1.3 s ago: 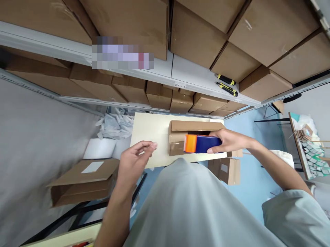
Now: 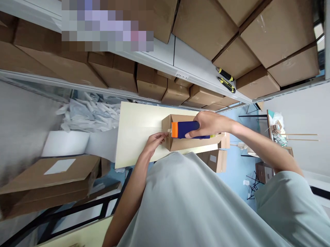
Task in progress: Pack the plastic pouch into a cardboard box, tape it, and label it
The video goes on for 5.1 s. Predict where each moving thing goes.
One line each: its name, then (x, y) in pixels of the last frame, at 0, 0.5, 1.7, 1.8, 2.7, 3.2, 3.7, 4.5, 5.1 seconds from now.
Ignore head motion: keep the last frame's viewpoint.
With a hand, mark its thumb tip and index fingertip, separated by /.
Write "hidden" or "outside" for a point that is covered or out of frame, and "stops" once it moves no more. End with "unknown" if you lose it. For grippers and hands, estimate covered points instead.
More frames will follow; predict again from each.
orange and blue tape dispenser: (188, 129) (188, 129) (217, 130) (223, 129) (235, 126) (230, 127) (230, 128) (234, 128) (225, 130)
long cardboard box: (191, 134) (193, 135) (194, 133) (194, 133) (187, 131) (199, 129) (196, 129) (194, 130) (193, 130)
left hand: (170, 133)/(166, 137) (178, 143)/(165, 120) (178, 137)/(173, 128) (178, 137)/(172, 128) (180, 132)/(170, 126) (209, 133)/(201, 118) (216, 136)/(214, 124) stops
right hand: (185, 139)/(203, 131) (185, 139)/(203, 132) (219, 136)/(222, 133) (226, 136)/(227, 133) (240, 130)/(236, 130) (232, 131)/(232, 131) (233, 132)/(230, 131) (237, 132)/(234, 132) (223, 133)/(222, 131)

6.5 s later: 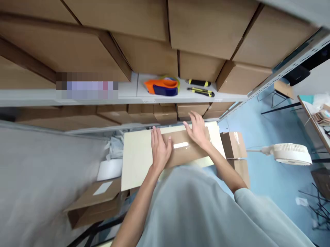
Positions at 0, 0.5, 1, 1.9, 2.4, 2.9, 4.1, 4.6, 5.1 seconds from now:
long cardboard box: (183, 145) (183, 145) (182, 148) (181, 147) (182, 149) (179, 146) (176, 148) (174, 147) (174, 147)
left hand: (171, 138)/(161, 126) (180, 138)/(171, 129) unknown
right hand: (183, 121)/(186, 113) (192, 133)/(195, 125) (211, 128)/(211, 125) (204, 147)/(205, 137) (211, 134)/(202, 135) (213, 144)/(204, 140) (202, 145)/(201, 136) (209, 138)/(206, 133) (205, 132)/(202, 130)

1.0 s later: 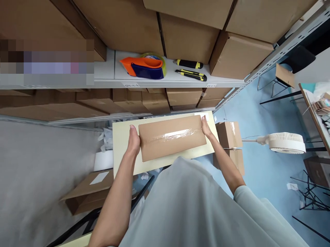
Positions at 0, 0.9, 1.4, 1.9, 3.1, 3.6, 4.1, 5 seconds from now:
long cardboard box: (172, 137) (172, 136) (172, 138) (169, 135) (166, 137) stops
right hand: (203, 116)/(205, 113) (195, 136)/(197, 126) (202, 122)/(194, 124) (205, 133)/(197, 129) (194, 134)/(194, 124) (201, 127)/(200, 122) (198, 121)/(196, 119) (199, 117)/(199, 118)

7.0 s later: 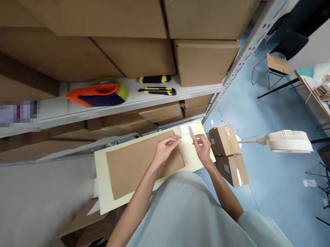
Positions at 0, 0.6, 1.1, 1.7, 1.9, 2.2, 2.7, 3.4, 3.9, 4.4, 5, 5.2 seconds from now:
white label with yellow corner: (192, 133) (128, 181) (122, 188) (128, 186) (129, 185) (132, 184) (134, 186) (125, 176) (122, 183) (90, 187) (67, 200) (61, 200)
translucent label backing paper: hidden hidden hidden hidden hidden hidden hidden hidden (114, 196) (56, 201) outside hidden
left hand: (180, 141)/(179, 143) (108, 179)/(110, 165) (110, 193)/(122, 184) (98, 187)/(111, 181) (103, 185)/(110, 185) (108, 184)/(113, 185) (108, 189)/(114, 189) (116, 187)/(122, 187) (104, 191)/(107, 192) (30, 219)/(32, 221) outside (18, 198)/outside
right hand: (193, 138)/(193, 139) (140, 180)/(140, 184) (121, 187)/(133, 174) (119, 181)/(137, 177) (120, 180)/(138, 176) (124, 178)/(140, 175) (124, 182)/(141, 178) (115, 189)/(123, 186) (128, 182)/(135, 182) (95, 189)/(112, 188) (49, 206)/(73, 202) (45, 205)/(70, 201)

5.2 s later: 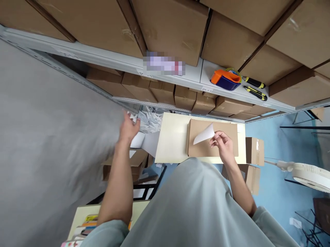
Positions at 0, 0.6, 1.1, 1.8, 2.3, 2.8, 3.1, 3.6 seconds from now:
white label with yellow corner: (204, 134) (228, 139) (233, 139) (238, 141) (227, 149) (224, 143) (216, 138) (213, 137)
left hand: (144, 121)/(133, 113) (222, 141)/(219, 141) (233, 139)/(224, 140) (233, 143)/(225, 140) (230, 147)/(223, 144) (220, 143)/(215, 145) (212, 137)/(210, 140) (209, 136)/(208, 138)
right hand: (215, 133)/(213, 138) (236, 137)/(231, 139) (241, 142)/(237, 143) (244, 146)/(242, 148) (232, 157)/(231, 160) (232, 143)/(230, 146) (221, 139)/(221, 141) (218, 139)/(218, 140)

